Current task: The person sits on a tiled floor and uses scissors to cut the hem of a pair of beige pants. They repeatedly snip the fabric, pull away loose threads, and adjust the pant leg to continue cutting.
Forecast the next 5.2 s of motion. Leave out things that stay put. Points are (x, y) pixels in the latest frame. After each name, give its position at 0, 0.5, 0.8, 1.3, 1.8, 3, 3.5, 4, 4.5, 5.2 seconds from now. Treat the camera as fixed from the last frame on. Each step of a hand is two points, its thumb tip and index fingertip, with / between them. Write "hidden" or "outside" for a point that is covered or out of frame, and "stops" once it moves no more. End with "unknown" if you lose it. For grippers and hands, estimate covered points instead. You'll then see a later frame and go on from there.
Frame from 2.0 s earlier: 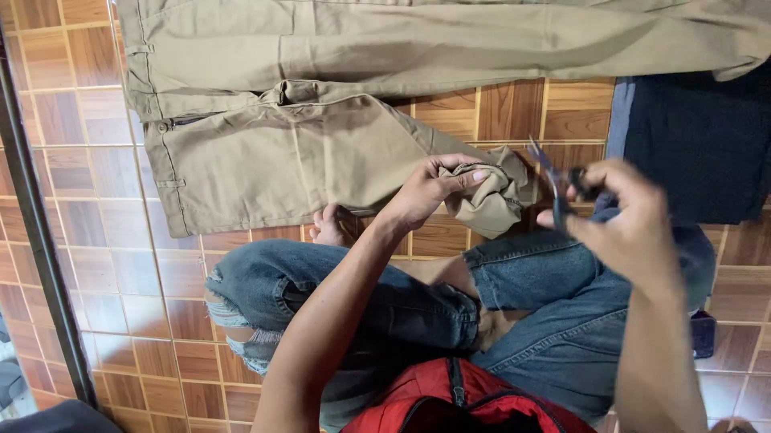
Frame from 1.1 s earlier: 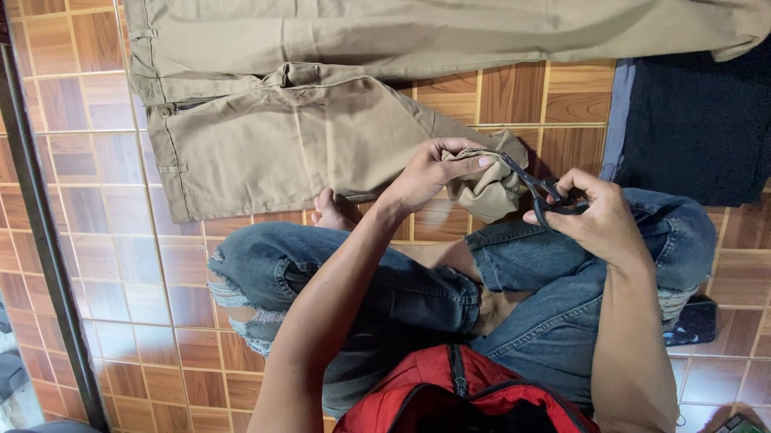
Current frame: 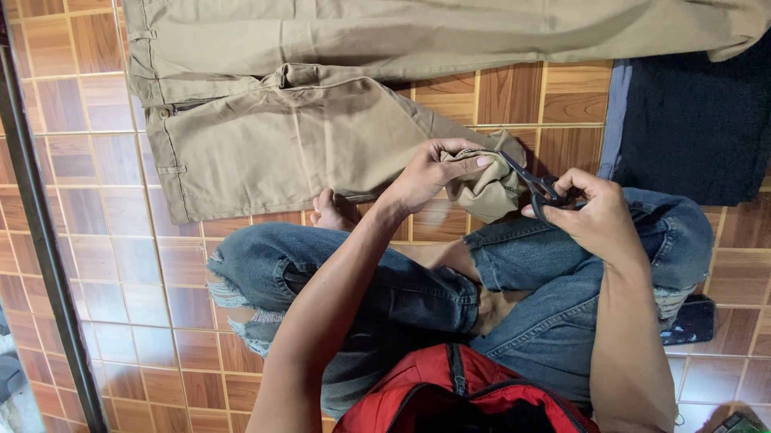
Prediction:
dark-handled scissors: (538, 189) (546, 185) (542, 188) (540, 188) (541, 189) (572, 10) stops
left hand: (485, 162)/(491, 162) (484, 161)/(490, 161) (483, 161)/(490, 161) (485, 162)/(492, 162) (485, 164)/(492, 162) (468, 164)/(473, 120) (462, 105)/(451, 95) (454, 118)/(452, 122) (440, 102)/(443, 117) (468, 132)/(468, 147)
right hand: (534, 211)/(556, 205) (533, 211)/(558, 203) (537, 217)/(563, 208) (534, 217)/(558, 207) (536, 213)/(562, 208) (600, 32)/(601, 15) (546, 122)/(555, 111) (527, 146)/(506, 125) (548, 127)/(529, 121) (530, 162)/(528, 142)

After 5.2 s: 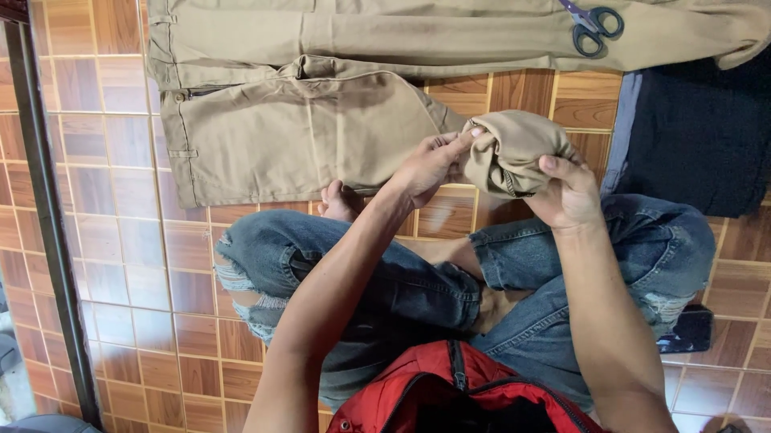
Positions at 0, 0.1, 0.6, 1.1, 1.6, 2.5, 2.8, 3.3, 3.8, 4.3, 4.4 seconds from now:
left hand: (481, 131)/(479, 147) (479, 131)/(482, 142) (497, 154)/(489, 155) (502, 140)/(492, 165) (499, 151)/(493, 142) (500, 176)/(501, 164) (500, 173)/(497, 179) (497, 157)/(497, 161) (496, 157)/(496, 146) (498, 162)/(497, 147) (498, 163)/(498, 148)
right hand: (541, 164)/(539, 145) (544, 158)/(543, 143) (563, 140)/(565, 121) (532, 144)/(525, 145) (532, 142)/(527, 143) (530, 150)/(532, 137) (513, 155)/(522, 124) (513, 149)/(520, 146) (517, 155)/(516, 157) stops

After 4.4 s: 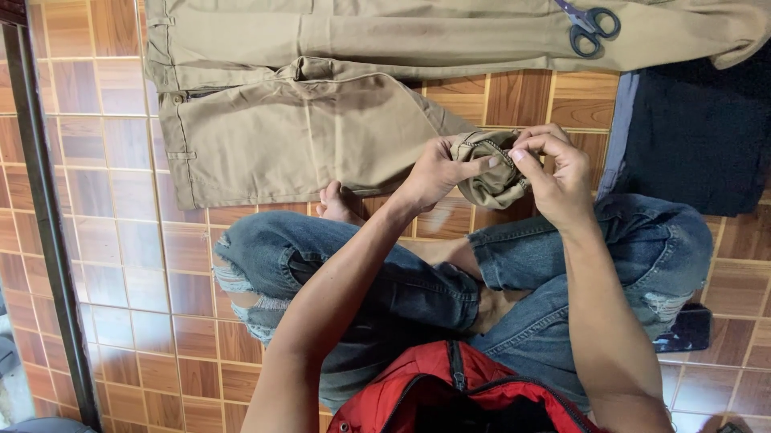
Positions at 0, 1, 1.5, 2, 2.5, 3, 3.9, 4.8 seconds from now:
left hand: (494, 165)/(493, 149) (496, 162)/(493, 147) (488, 150)/(485, 144) (493, 152)/(489, 146) (495, 156)/(491, 147) (489, 149)/(487, 141) (501, 162)/(483, 112) (490, 165)/(489, 160)
right hand: (513, 152)/(512, 156) (506, 152)/(510, 156) (499, 166)/(506, 158) (504, 153)/(508, 157) (504, 155)/(508, 157) (499, 167)/(505, 162) (505, 160)/(508, 160) (530, 143)/(526, 135)

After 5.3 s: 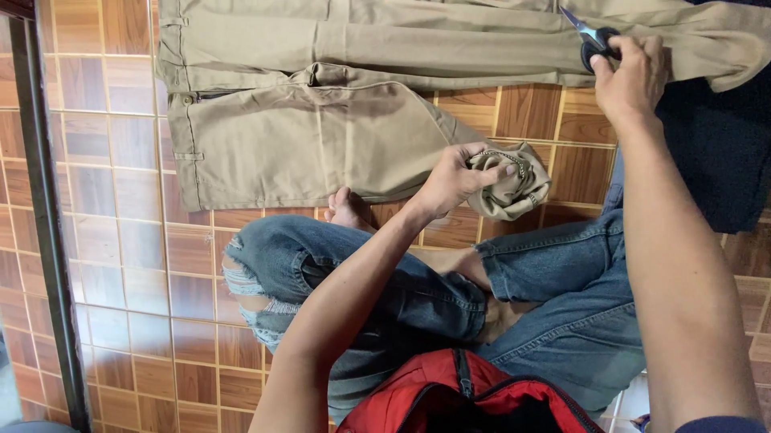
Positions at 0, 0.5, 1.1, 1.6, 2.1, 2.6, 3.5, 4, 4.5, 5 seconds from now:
dark-handled scissors: (594, 40) (571, 174) (549, 207) (546, 207) (546, 207) (633, 90) (595, 97) stops
left hand: (508, 173)/(503, 170) (507, 175)/(507, 165) (508, 180)/(508, 166) (508, 183)/(508, 169) (510, 183)/(508, 172) (494, 175)/(490, 136) (470, 213)/(519, 193) (493, 212)/(529, 181) (495, 208)/(497, 196) (498, 202)/(505, 193)
right hand: (599, 59)/(611, 48) (551, 201)/(589, 185) (540, 234)/(569, 225) (539, 232)/(565, 225) (542, 231)/(562, 229) (634, 106)/(656, 94) (545, 132)/(501, 149) (509, 153)/(514, 195) (537, 200)/(531, 189) (535, 198)/(526, 185)

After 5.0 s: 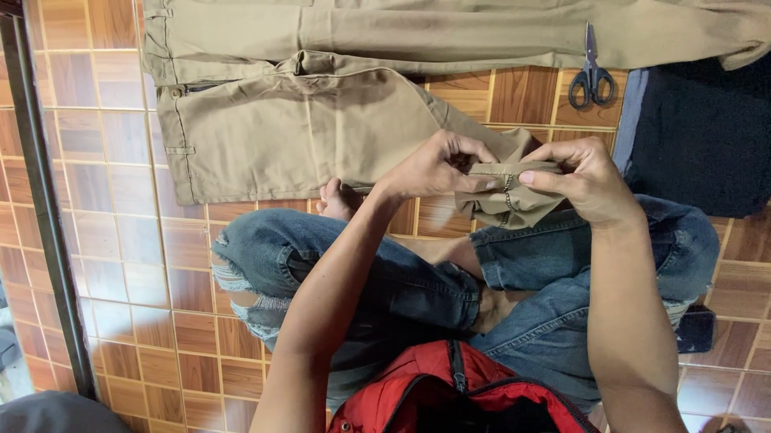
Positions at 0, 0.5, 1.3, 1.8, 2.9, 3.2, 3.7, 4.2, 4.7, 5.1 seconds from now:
left hand: (490, 188)/(497, 178) (486, 183)/(499, 173) (502, 216)/(492, 203) (503, 170)/(503, 159) (488, 153)/(486, 155) (484, 153)/(494, 155) (501, 190)/(488, 160) (489, 153)/(486, 144) (490, 148)/(480, 136) (496, 153)/(494, 122)
right hand: (529, 182)/(519, 169) (527, 179)/(517, 166) (514, 168)/(516, 172) (535, 134)/(524, 133) (525, 166)/(516, 153) (526, 168)/(519, 157) (513, 161)/(514, 145) (509, 141)/(547, 120) (502, 151)/(506, 141) (510, 150)/(507, 148)

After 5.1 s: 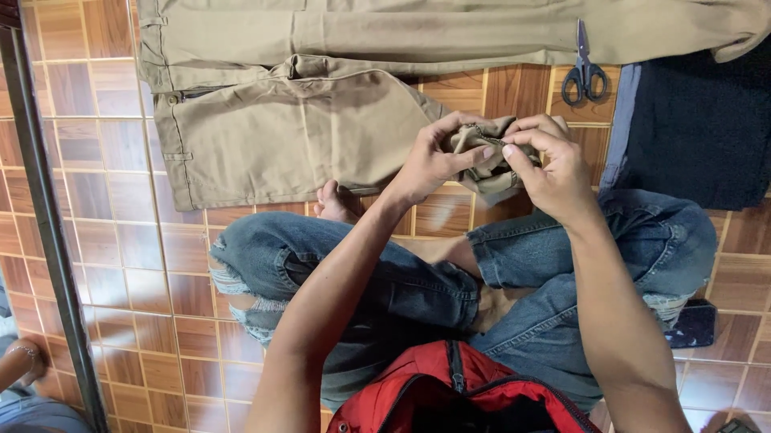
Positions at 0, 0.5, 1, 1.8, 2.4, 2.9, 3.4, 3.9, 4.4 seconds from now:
dark-handled scissors: (583, 70) (583, 70) (583, 70) (583, 70) (586, 71) (576, 81) (616, 113) (553, 156) (591, 141)
left hand: (493, 152)/(490, 121) (488, 149)/(472, 146) (492, 155)/(475, 150) (495, 153)/(478, 149) (493, 155)/(477, 154) (494, 152)/(487, 141) (495, 139)/(488, 132) (492, 148)/(485, 138) (500, 161)/(496, 154)
right hand: (506, 148)/(504, 146) (506, 154)/(507, 151) (512, 144)/(508, 143) (514, 145)/(514, 145) (576, 101)/(603, 91) (566, 106)/(585, 107) (552, 126)/(579, 122) (507, 162)/(539, 151) (527, 156)/(557, 150)

